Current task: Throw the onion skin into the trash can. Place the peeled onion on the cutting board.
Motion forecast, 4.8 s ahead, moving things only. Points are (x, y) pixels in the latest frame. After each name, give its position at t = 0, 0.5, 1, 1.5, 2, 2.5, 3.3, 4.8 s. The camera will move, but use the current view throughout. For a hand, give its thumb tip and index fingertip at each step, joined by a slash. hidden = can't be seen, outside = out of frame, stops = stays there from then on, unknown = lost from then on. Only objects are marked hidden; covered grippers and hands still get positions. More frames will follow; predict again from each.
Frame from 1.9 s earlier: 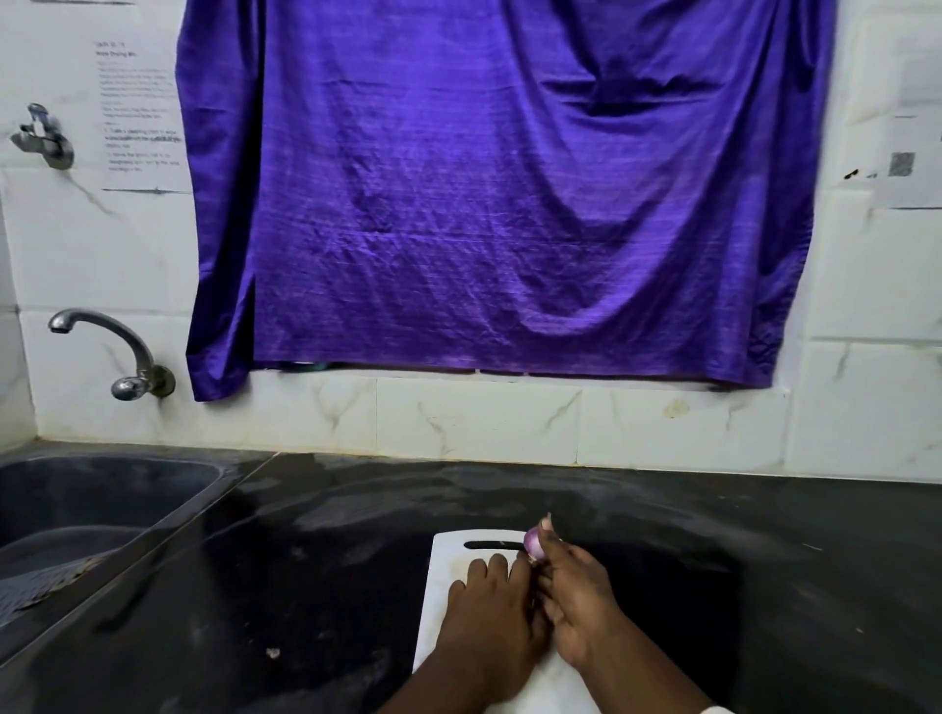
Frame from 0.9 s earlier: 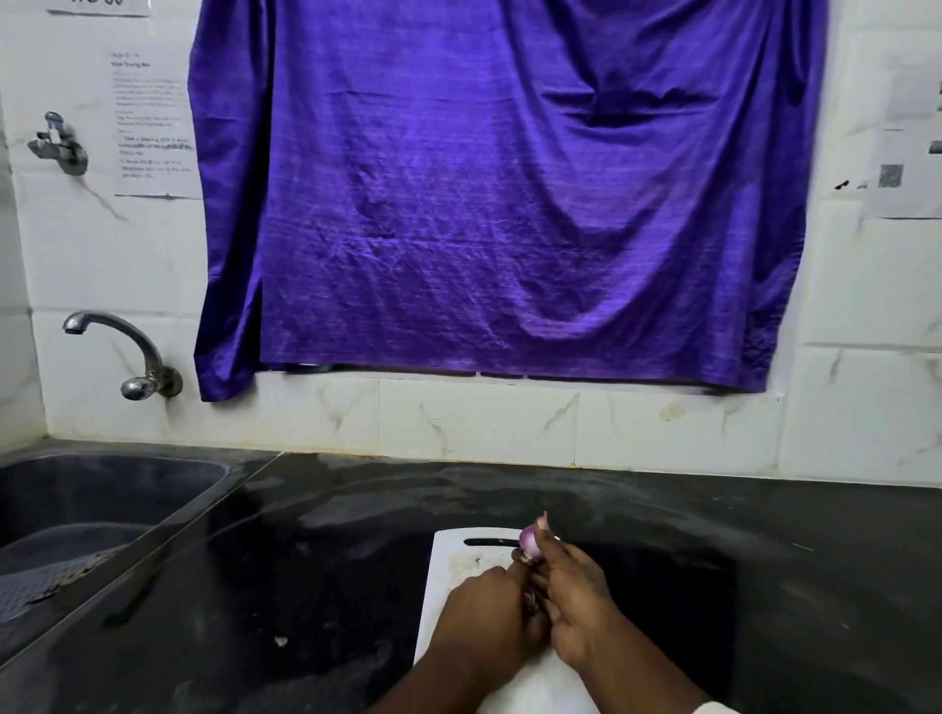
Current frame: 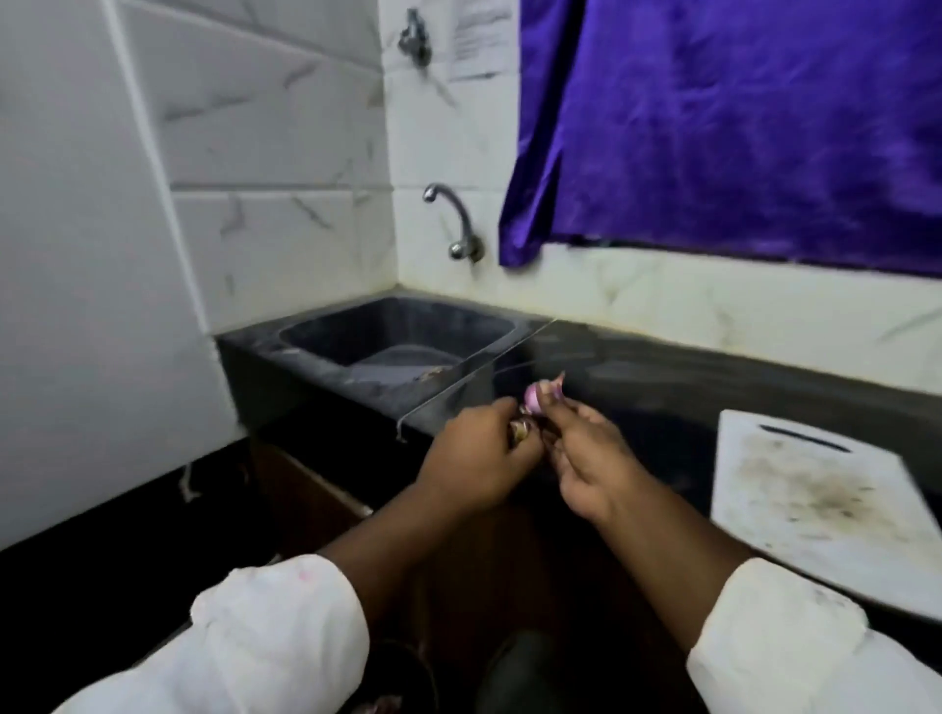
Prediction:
peeled red onion: (540, 396) (400, 518) (404, 540) (413, 512) (559, 413) (899, 424) (883, 433) (414, 501)
bunch of onion skin scraps: (520, 430) (377, 554) hidden hidden hidden hidden hidden hidden
left hand: (539, 433)/(520, 437) (397, 546)/(380, 553) (380, 578)/(374, 584) (383, 559)/(387, 546) (532, 469)/(542, 447) (794, 467)/(827, 450) (848, 559)/(882, 532) (403, 562)/(405, 546)
right hand: (535, 387)/(528, 391) (384, 518)/(390, 517) (389, 541)/(398, 534) (397, 512)/(407, 506) (546, 408)/(546, 404) (888, 407)/(870, 420) (859, 418)/(866, 431) (401, 501)/(403, 504)

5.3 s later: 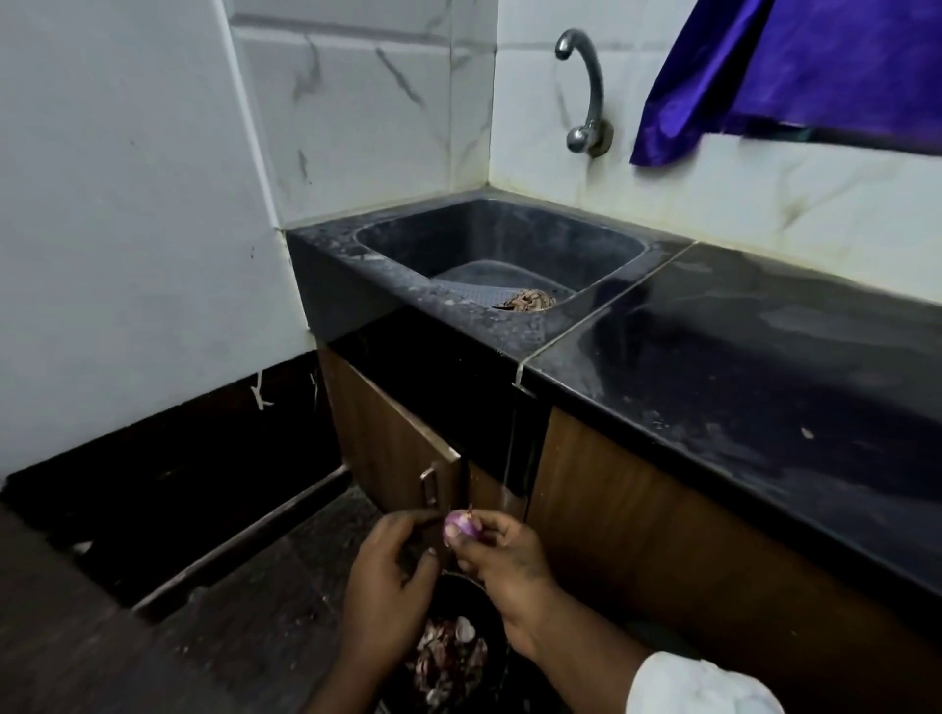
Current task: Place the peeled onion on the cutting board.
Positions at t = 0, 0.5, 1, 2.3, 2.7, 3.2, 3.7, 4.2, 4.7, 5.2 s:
peeled red onion: (462, 529) (627, 486) outside outside outside outside outside outside outside outside
left hand: (434, 555)/(449, 524) (611, 510)/(607, 469) outside outside outside outside outside outside outside outside
right hand: (445, 539)/(453, 525) (627, 506)/(620, 478) outside outside outside outside outside outside outside outside

